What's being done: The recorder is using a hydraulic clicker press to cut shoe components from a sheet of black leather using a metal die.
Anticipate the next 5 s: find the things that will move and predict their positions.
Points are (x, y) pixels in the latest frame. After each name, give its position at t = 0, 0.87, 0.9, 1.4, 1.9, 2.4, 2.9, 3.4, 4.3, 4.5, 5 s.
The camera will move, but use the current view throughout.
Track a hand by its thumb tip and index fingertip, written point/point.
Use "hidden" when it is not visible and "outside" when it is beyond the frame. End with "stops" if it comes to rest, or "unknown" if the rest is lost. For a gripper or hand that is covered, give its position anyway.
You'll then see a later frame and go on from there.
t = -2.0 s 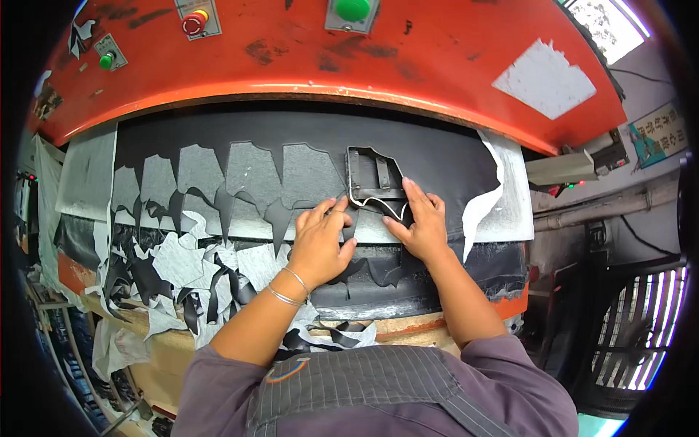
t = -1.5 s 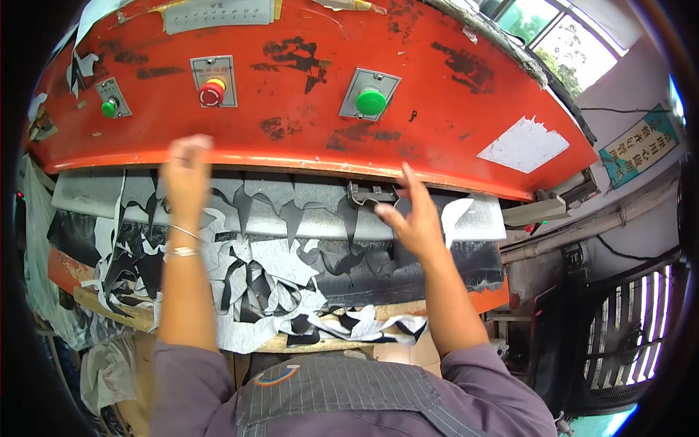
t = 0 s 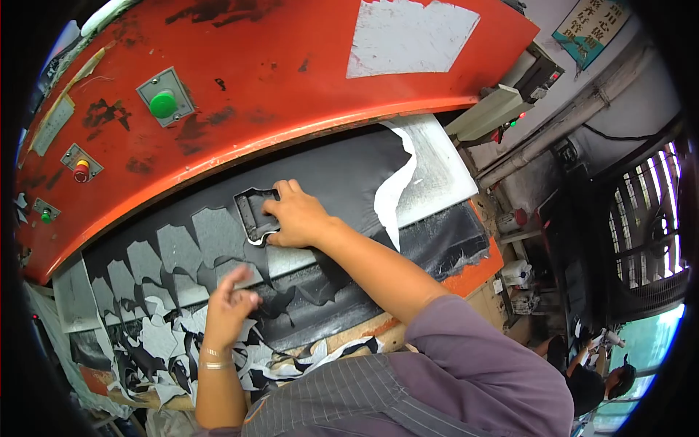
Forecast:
metal cutting die: (258, 215) (327, 196) (327, 197) (341, 203) hidden hidden hidden hidden (326, 239) (355, 209) (359, 162)
black cut leather piece: hidden hidden hidden hidden hidden hidden hidden hidden hidden (380, 257) (419, 310)
left hand: (257, 299)/(244, 270) (308, 261)/(295, 240) (313, 256)/(301, 237) (319, 250)/(314, 233) (108, 253)/(96, 250) (93, 293)/(73, 290) (111, 303)/(103, 289) (309, 346)/(305, 346) (344, 269)/(340, 243) (359, 274)/(348, 272) (359, 255)/(341, 234)
right hand: (273, 241)/(269, 212) (353, 226)/(340, 194) (358, 228)/(345, 195) (376, 228)/(361, 200) (282, 246)/(285, 193) (248, 287)/(267, 254) (248, 309)/(264, 283) (342, 349)/(341, 331) (330, 253)/(333, 234) (354, 210)/(355, 213) (364, 153)/(378, 155)

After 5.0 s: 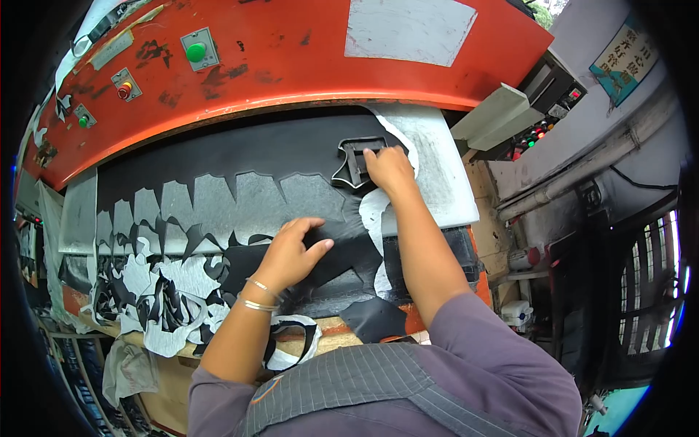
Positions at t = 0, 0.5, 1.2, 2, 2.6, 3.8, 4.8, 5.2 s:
metal cutting die: (362, 161) (361, 169) (363, 167) hidden hidden (387, 271) (210, 332) (210, 328)
black cut leather piece: (242, 267) (242, 267) (242, 267) (243, 270) (243, 273) hidden (139, 303) (125, 307)
left hand: (329, 246)/(319, 222) (334, 214)/(324, 189) (315, 207)/(298, 171) (99, 225)/(98, 214) (243, 267)/(223, 239) (376, 294)/(372, 287) (159, 299)/(144, 280) (148, 314)/(144, 307)
right hand: (366, 152)/(382, 159) (382, 192)/(386, 148) (387, 187)/(397, 142) (218, 257)/(232, 221) (320, 339)/(326, 319) (403, 301)/(379, 268) (195, 321)/(205, 291) (210, 283)/(224, 281)

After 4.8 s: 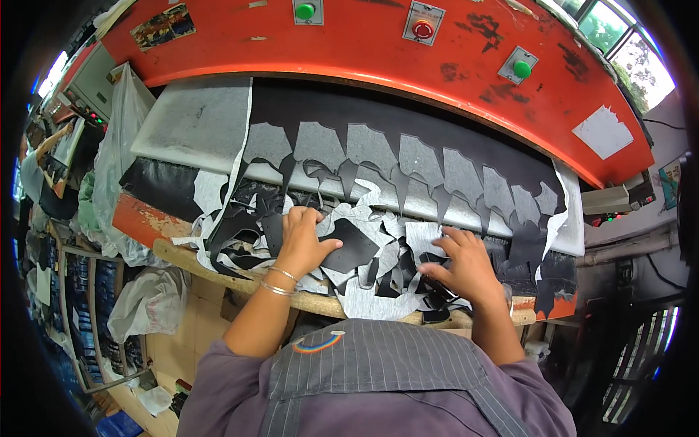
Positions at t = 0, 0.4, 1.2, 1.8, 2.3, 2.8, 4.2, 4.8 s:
metal cutting die: (439, 288) (445, 281) (456, 266) stops
black cut leather piece: (349, 246) (339, 246) (215, 178) (214, 222) (237, 314) (386, 300) hidden hidden
black cut leather piece: hidden hidden (349, 262) (342, 214) (271, 320) (403, 311) hidden hidden
left hand: (335, 245)/(317, 218) (326, 261)/(314, 251) (213, 185)/(206, 184) (212, 224)/(211, 214) (236, 324)/(221, 321) (369, 308)/(375, 276) (236, 364)/(234, 359) (268, 102)/(266, 114)
right hand: (422, 276)/(438, 246) (425, 240)/(437, 241) (369, 255)/(384, 250) (359, 224)/(364, 198) (504, 230)/(520, 208) (529, 268)/(537, 262) (479, 122)/(488, 112) (539, 223)/(544, 226)

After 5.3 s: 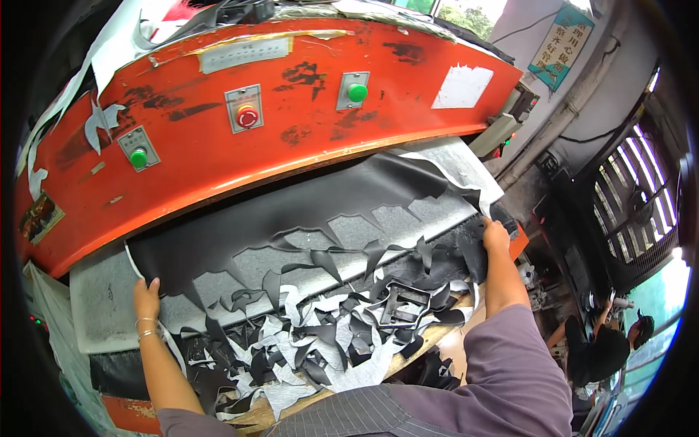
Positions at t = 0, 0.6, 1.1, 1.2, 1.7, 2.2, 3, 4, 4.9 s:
metal cutting die: (404, 306) (404, 306) (415, 317) (426, 316) (214, 298) (163, 309) (172, 297) (168, 300) hidden
large black leather sheet: (306, 215) (315, 220) (277, 239) stops
left hand: (156, 280)/(146, 283) (140, 303)/(122, 297) (303, 395)/(283, 366) (305, 428)/(289, 398) (175, 319)/(165, 306) (172, 324)/(145, 307) (170, 322)/(144, 303) (169, 332)/(147, 313) (245, 420)/(241, 421)
right hand: (487, 225)/(484, 220) (470, 214)/(473, 204) (415, 293)/(418, 289) (428, 289)/(431, 285) (233, 275)/(244, 272) (149, 289)/(143, 288) (204, 317)/(197, 275) (203, 327)/(192, 284) (309, 433)/(290, 418)

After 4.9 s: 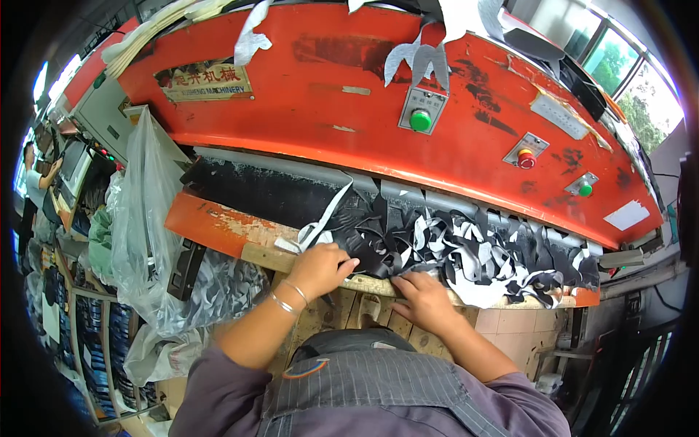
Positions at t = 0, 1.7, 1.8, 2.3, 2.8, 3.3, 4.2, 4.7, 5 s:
metal cutting die: hidden (388, 144) (388, 144) (391, 149) (392, 150) (393, 146) (393, 140) (393, 164) (429, 150)
grey-backed cut leather piece: hidden (333, 211) (312, 200) (300, 188) stops
left hand: (357, 261)/(343, 266) (317, 215)/(318, 201) (296, 208)/(295, 185) (374, 194)/(374, 176) (374, 157)/(369, 145) (393, 193)/(378, 196) (365, 214)/(371, 203) (349, 213)/(352, 194) (377, 184)/(381, 160)
right hand: (394, 306)/(397, 280) (388, 170)/(390, 145) (395, 173)/(400, 143) (406, 187)/(416, 156) (478, 148)/(500, 132) (487, 208)/(494, 193) (392, 174)/(392, 144) (396, 202)/(394, 174) (433, 178)/(431, 155)

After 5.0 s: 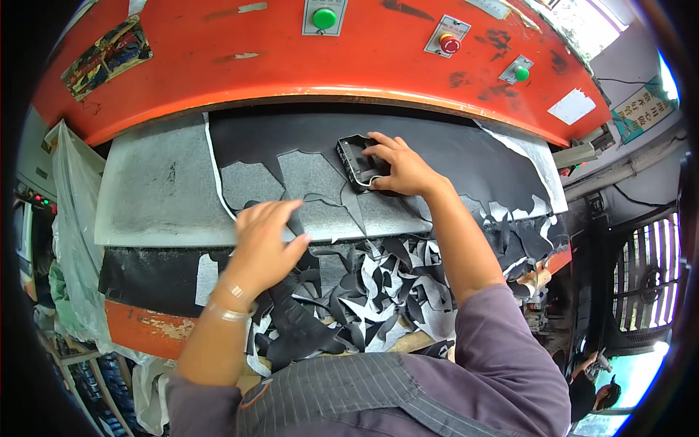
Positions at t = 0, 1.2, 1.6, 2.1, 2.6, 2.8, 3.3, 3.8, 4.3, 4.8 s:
metal cutting die: (363, 162) hidden hidden (367, 173) (362, 225) (392, 202) (413, 170) (415, 171) hidden hidden
left hand: (302, 240)/(297, 204) (360, 108)/(342, 132) (396, 344)/(392, 325) (392, 355)/(378, 340) (365, 254)/(332, 183) (348, 279)/(336, 272) (395, 219)/(393, 197) (399, 220)/(396, 201) (333, 89)/(312, 112) (401, 322)/(404, 312)
right hand: (376, 190)/(366, 158) (585, 119)/(594, 122) (416, 323)/(409, 314) (402, 299)/(394, 273) (372, 261)/(356, 239) (400, 237)/(388, 216) (425, 206)/(434, 161) (426, 206)/(435, 162) (561, 99)/(583, 100) (428, 312)/(433, 296)

